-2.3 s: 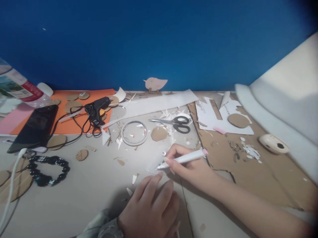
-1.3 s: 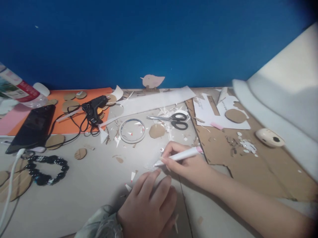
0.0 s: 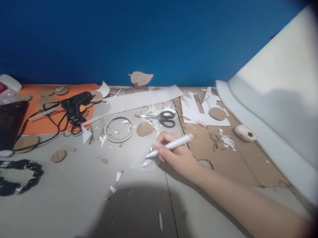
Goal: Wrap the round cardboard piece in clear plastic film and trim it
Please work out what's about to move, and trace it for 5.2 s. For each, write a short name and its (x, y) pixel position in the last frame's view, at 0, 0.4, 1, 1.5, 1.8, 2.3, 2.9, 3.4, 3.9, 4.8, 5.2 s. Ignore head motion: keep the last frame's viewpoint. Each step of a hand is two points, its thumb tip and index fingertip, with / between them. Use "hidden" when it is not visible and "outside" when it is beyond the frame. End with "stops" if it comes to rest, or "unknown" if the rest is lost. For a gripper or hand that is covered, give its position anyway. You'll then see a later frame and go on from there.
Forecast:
white marker with pink end: (170, 146) (173, 144) (175, 145) (165, 152) (163, 154) (164, 157) (166, 157) (168, 157) (170, 156) (175, 150) (176, 147)
right hand: (155, 144)/(160, 151) (158, 141)/(163, 149) (160, 141)/(166, 149) (150, 157)/(155, 158) (148, 161)/(154, 160) (149, 161)/(154, 161) (153, 161)/(155, 161) (155, 160)/(159, 161) (157, 160)/(160, 161) (161, 152)/(165, 154) (160, 148)/(166, 152)

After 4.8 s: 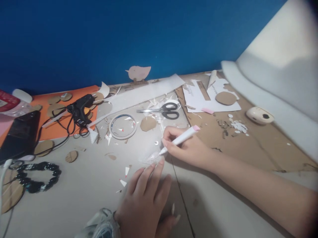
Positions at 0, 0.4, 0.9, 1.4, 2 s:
white marker with pink end: (179, 140) (180, 137) (179, 138) (178, 137) (169, 145)
right hand: (166, 144)/(170, 146) (164, 140)/(170, 144) (163, 142)/(169, 145) (164, 138)/(169, 143) (153, 151)/(159, 152)

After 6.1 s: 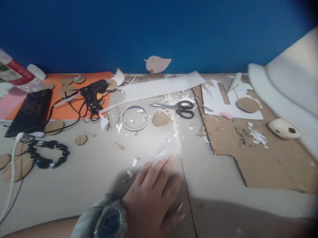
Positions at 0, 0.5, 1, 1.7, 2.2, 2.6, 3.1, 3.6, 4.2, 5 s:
white marker with pink end: hidden (185, 138) (178, 136) (181, 136) (183, 135) (185, 132) (188, 132) (191, 132) (191, 132) (212, 116)
left hand: (183, 215)/(180, 176) (187, 210)/(177, 175) (181, 211)/(179, 174) (183, 214)/(179, 175) (184, 215)/(181, 176) (183, 211)/(180, 174) (180, 203)/(180, 174) (183, 205)/(180, 173) (181, 205)/(180, 174) (185, 207)/(182, 177)

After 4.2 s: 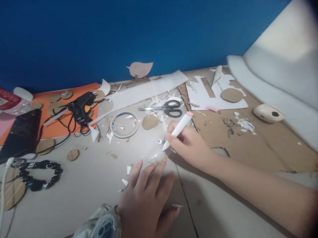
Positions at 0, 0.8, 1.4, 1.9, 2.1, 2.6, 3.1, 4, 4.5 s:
white marker with pink end: (178, 130) (194, 113) (178, 142) (178, 141) (172, 147) (174, 141) (170, 141) (183, 141) (175, 142)
small clear plastic film piece: (155, 156) (159, 154) (158, 164) stops
left hand: (178, 205)/(175, 174) (181, 208)/(176, 177) (181, 204)/(184, 193) (186, 215)/(180, 182) (184, 213)/(180, 183) (184, 213)/(180, 181) (184, 213)/(180, 183) (182, 211)/(181, 181) (183, 211)/(180, 182)
right hand: (167, 134)/(173, 140) (182, 111)/(187, 120) (164, 147)/(171, 152) (162, 147)/(171, 152) (159, 151)/(168, 156) (160, 149)/(167, 154) (159, 151)/(168, 155) (162, 148)/(175, 154) (162, 149)/(176, 154)

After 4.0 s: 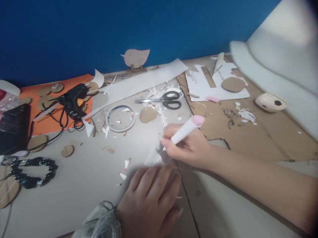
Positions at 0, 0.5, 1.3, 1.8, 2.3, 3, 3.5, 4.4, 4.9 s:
white marker with pink end: (182, 134) (173, 136) (171, 134) (174, 136) (170, 141) (172, 149) (171, 150) (173, 143) (174, 141)
right hand: (160, 142)/(173, 148) (160, 143)/(175, 148) (159, 143)/(173, 148) (160, 145)/(174, 149) (156, 150)/(171, 155) (153, 159)/(165, 163) (152, 163)/(161, 164) (152, 157)/(160, 159) (153, 152)/(161, 158)

